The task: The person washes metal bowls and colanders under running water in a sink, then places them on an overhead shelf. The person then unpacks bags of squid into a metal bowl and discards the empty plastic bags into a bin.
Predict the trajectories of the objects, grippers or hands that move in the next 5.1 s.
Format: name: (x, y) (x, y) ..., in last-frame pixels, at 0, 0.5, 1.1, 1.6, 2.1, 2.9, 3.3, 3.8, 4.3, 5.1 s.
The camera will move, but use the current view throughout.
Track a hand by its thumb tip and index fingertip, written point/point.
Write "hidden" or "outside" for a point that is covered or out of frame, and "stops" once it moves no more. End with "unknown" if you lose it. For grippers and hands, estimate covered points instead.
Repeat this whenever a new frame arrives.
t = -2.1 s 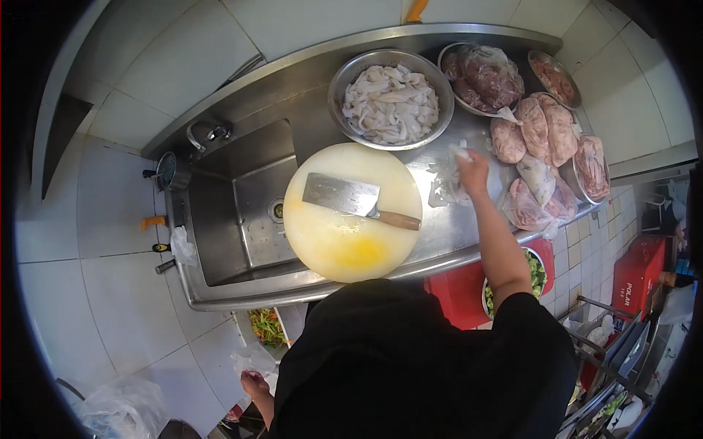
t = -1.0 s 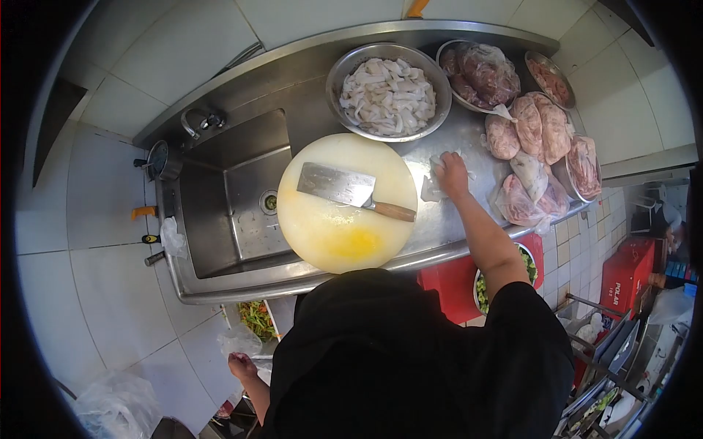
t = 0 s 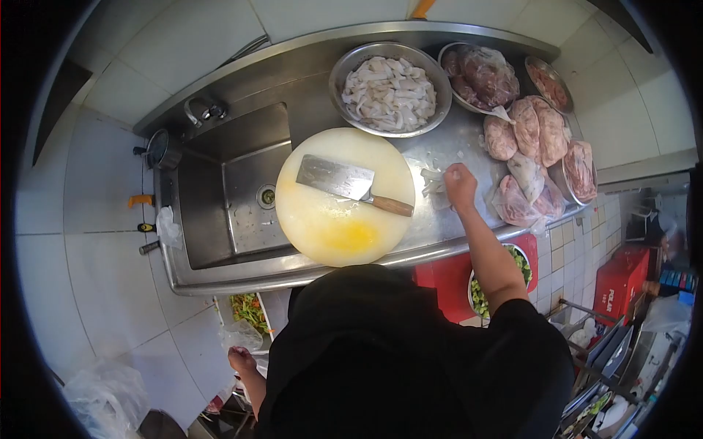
empty clear plastic bag: (239, 336) (239, 331) (245, 344) (245, 333) (257, 347) (254, 389) (248, 394) (254, 389) hidden hidden
handful of loose squid pieces: (435, 184) (435, 184) (446, 195) (441, 189) (436, 96) hidden hidden hidden hidden hidden
left hand: (232, 347)/(234, 349) (232, 340)/(232, 344) (240, 351)/(240, 354) (238, 340)/(239, 342) (254, 352)/(255, 354) (261, 380)/(262, 382) (238, 404)/(241, 407) (252, 410)/(251, 411) (166, 261)/(158, 257) (232, 211)/(222, 203)
right hand: (451, 171)/(450, 169) (422, 67)/(421, 65) (444, 191)/(451, 179) (439, 189)/(446, 189) (448, 85)/(443, 88) (459, 138)/(462, 137) (455, 70)/(458, 64) (470, 99)/(468, 96) (454, 90)/(450, 86) (522, 173)/(536, 158)

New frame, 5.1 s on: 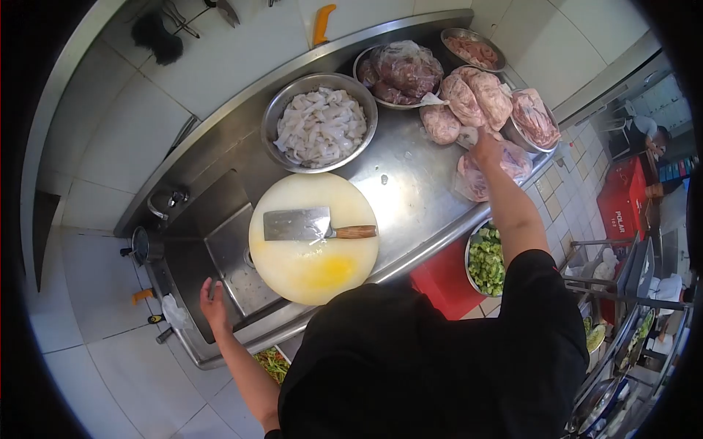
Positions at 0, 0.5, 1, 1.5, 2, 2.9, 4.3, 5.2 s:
plastic bag of white squid: (472, 139) (426, 156) (301, 210) (301, 233) (316, 240) (307, 114) hidden hidden
left hand: (219, 284)/(210, 280) (243, 267)/(242, 253) (275, 191)/(275, 188) (291, 211)/(286, 202) (312, 217)/(306, 213) (273, 133)/(267, 102) (225, 264)/(221, 253) (200, 340)/(194, 335)
right hand: (474, 148)/(483, 127) (442, 161)/(444, 141) (319, 222)/(317, 190) (302, 240)/(306, 185) (321, 233)/(318, 197) (332, 89)/(321, 71) (276, 102)/(276, 98) (442, 217)/(442, 213)

